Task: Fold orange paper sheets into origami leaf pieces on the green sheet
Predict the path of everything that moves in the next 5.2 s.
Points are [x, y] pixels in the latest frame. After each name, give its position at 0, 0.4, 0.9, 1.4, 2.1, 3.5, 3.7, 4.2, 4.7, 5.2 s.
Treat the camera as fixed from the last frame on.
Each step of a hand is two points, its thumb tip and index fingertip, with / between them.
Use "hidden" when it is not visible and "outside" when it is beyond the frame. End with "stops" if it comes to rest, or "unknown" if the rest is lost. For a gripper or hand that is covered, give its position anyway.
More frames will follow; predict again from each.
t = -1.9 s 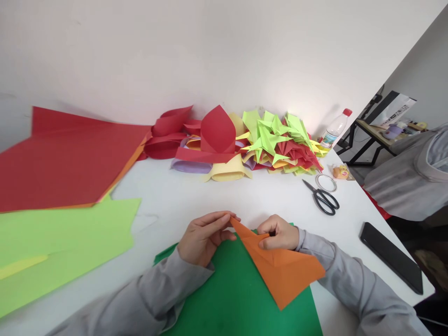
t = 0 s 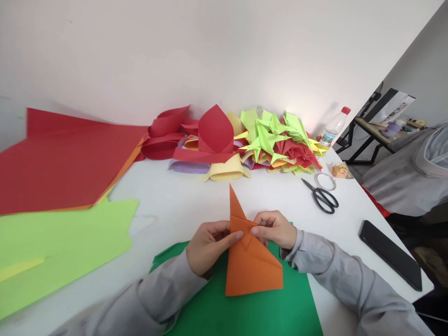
folded orange paper: [247, 254] [246, 257] [248, 256] [245, 259] [244, 259] [242, 270] [242, 270] [242, 262] [240, 247] [237, 246]
left hand: [246, 233]/[248, 230] [246, 231]/[248, 231] [248, 233]/[250, 230] [246, 232]/[248, 229] [243, 229]/[243, 235] [244, 228]/[244, 241] [242, 225]/[242, 241] [250, 239]/[249, 238] [242, 227]/[239, 226] [244, 232]/[240, 227]
right hand: [251, 231]/[255, 234] [247, 234]/[251, 233] [246, 232]/[255, 231] [248, 227]/[254, 236] [244, 233]/[254, 237] [243, 237]/[251, 246] [242, 239]/[251, 246] [247, 228]/[253, 238] [244, 245]/[263, 249] [245, 240]/[262, 249]

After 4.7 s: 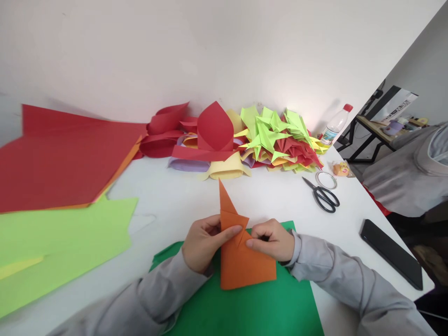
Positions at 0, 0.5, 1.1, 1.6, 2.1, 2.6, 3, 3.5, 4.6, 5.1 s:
folded orange paper: [240, 246] [237, 245] [233, 243] [240, 248] [239, 240] [244, 225] [238, 216] [236, 213] [260, 213] [261, 215]
left hand: [242, 226]/[240, 225] [244, 231]/[240, 226] [241, 224]/[235, 223] [248, 235]/[245, 230] [245, 230]/[242, 226] [241, 223]/[239, 226] [239, 221]/[232, 231] [243, 224]/[235, 239] [238, 228]/[244, 225] [246, 240]/[245, 238]
right hand: [244, 244]/[263, 248] [245, 239]/[262, 248] [251, 251]/[273, 249] [243, 249]/[264, 247] [248, 240]/[267, 241] [260, 211]/[273, 216] [279, 190]/[275, 204] [244, 227]/[247, 233] [270, 215]/[273, 227] [261, 234]/[256, 230]

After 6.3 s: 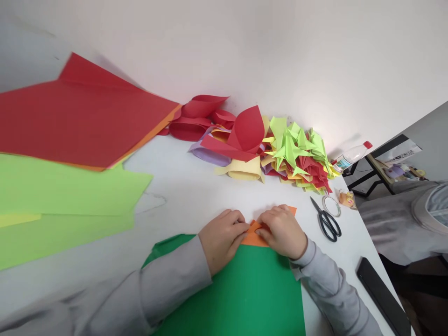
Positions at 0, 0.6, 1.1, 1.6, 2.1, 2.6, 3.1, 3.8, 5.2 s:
folded orange paper: [259, 231] [268, 227] [268, 229] [267, 231] [267, 232] [271, 234] stops
left hand: [243, 229]/[249, 235] [246, 242]/[237, 253] [241, 241]/[234, 250] [230, 246]/[229, 251] [225, 247]/[226, 248] [226, 243]/[229, 241] [225, 240]/[221, 241] [227, 243]/[216, 249] [218, 237]/[205, 252]
right hand: [257, 232]/[260, 229] [260, 240]/[256, 237] [260, 244]/[253, 240] [257, 249]/[250, 236] [253, 249]/[245, 238] [253, 249]/[247, 235] [253, 251]/[246, 234] [253, 255]/[243, 236] [247, 257]/[240, 239]

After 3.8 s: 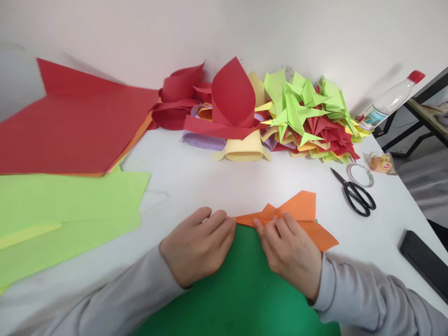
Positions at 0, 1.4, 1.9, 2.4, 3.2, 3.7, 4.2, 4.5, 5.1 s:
left hand: [234, 231]/[228, 235] [224, 225]/[217, 239] [211, 220]/[210, 231] [216, 222]/[219, 223] [226, 228]/[214, 238] [250, 267]/[246, 239] [252, 265]/[248, 237] [258, 268]/[253, 236] [257, 267]/[248, 232]

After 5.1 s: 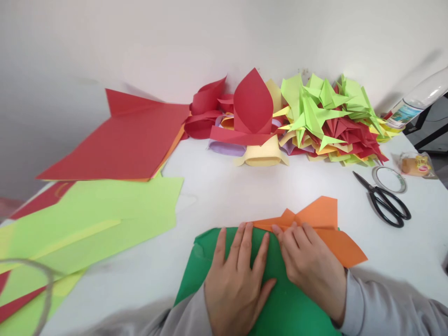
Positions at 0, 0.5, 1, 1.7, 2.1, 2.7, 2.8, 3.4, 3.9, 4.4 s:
left hand: [277, 272]/[268, 236] [276, 271]/[266, 229] [272, 265]/[258, 229] [268, 265]/[249, 227] [267, 262]/[249, 223] [268, 261]/[244, 223] [267, 260]/[248, 222] [267, 260]/[247, 223] [270, 263]/[266, 232] [270, 259]/[270, 230]

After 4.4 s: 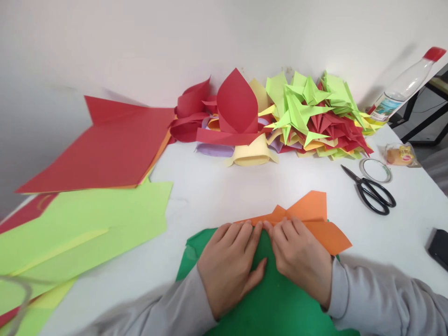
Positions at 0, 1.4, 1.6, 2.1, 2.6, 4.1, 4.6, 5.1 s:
left hand: [262, 255]/[262, 227] [255, 251]/[237, 222] [254, 249]/[239, 222] [258, 254]/[258, 234] [269, 257]/[271, 228] [272, 251]/[276, 225] [281, 238]/[283, 233] [280, 228]/[284, 229]
right hand: [273, 243]/[263, 221] [271, 242]/[265, 224] [271, 243]/[265, 224] [271, 243]/[264, 224] [284, 245]/[275, 224] [308, 226]/[303, 218] [312, 289]/[303, 271] [283, 271]/[284, 236]

